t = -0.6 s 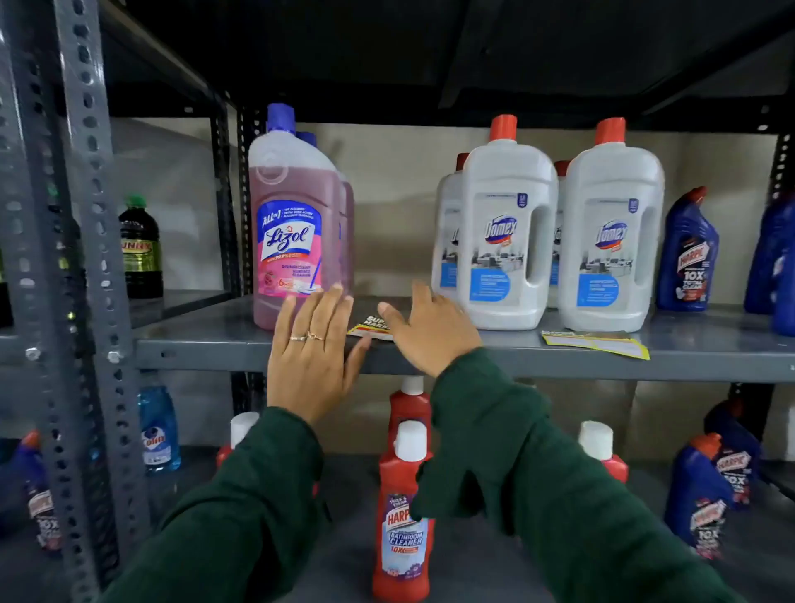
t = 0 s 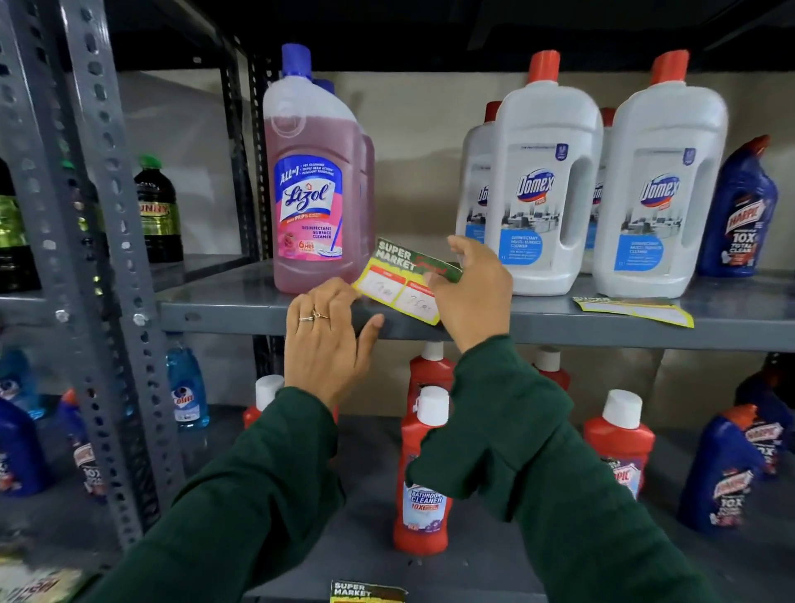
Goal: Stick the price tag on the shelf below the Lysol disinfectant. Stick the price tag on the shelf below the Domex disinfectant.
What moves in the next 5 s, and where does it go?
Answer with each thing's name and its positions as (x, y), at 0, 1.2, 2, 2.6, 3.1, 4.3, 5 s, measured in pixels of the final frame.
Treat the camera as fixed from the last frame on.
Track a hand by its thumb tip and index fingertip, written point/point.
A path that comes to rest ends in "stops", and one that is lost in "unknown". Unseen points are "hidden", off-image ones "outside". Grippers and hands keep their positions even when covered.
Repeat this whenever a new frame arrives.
yellow price tag marked 150/75: (405, 281) (320, 356) (323, 340) (322, 341) (313, 342) stops
yellow price tag marked 200/150: (634, 310) (634, 310) (634, 310) (634, 310) hidden (625, 365) (618, 349)
left hand: (375, 306)/(349, 290) (297, 324)/(291, 330) (296, 299)/(291, 276) (257, 306)/(271, 277) (515, 300)/(505, 278) (616, 327)/(607, 340) (603, 312)/(593, 327)
right hand: (434, 274)/(443, 243) (345, 325)/(352, 337) (318, 313)/(366, 294) (377, 321)/(369, 303) (616, 281)/(641, 259) (655, 342)/(664, 345) (649, 325)/(660, 327)

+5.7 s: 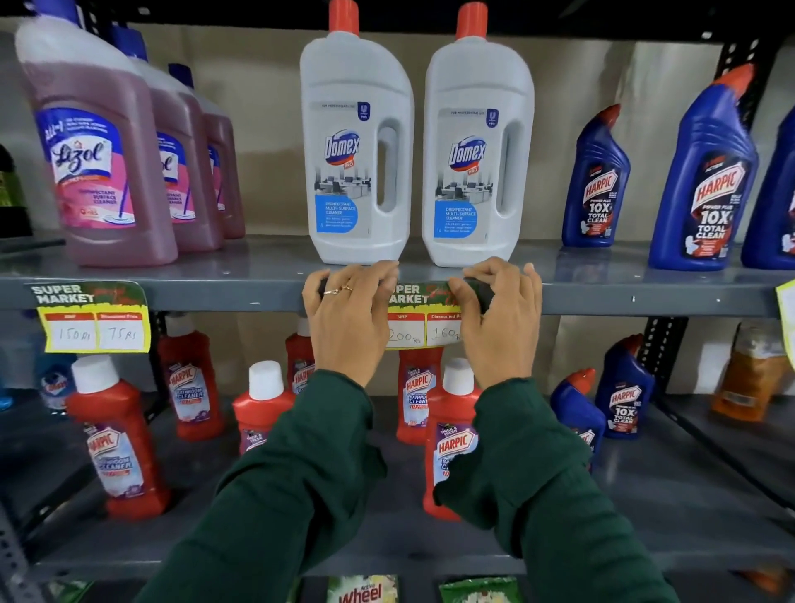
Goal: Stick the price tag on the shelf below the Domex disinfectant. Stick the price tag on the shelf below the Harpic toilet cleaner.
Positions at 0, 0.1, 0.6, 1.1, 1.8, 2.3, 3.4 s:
yellow price tag marked 200/150: (422, 315) (423, 315) (459, 320) stops
yellow price tag marked 120/100: (788, 315) (788, 315) (788, 315) (782, 313) outside (780, 343) (785, 318)
left hand: (383, 276)/(389, 266) (373, 278)/(385, 266) (454, 271)/(474, 231) (725, 296)/(682, 285) outside/(788, 298) (772, 314)/(774, 320) (791, 284)/(768, 285)
right hand: (461, 279)/(476, 275) (472, 280)/(478, 277) (618, 311)/(597, 270) outside outside outside outside

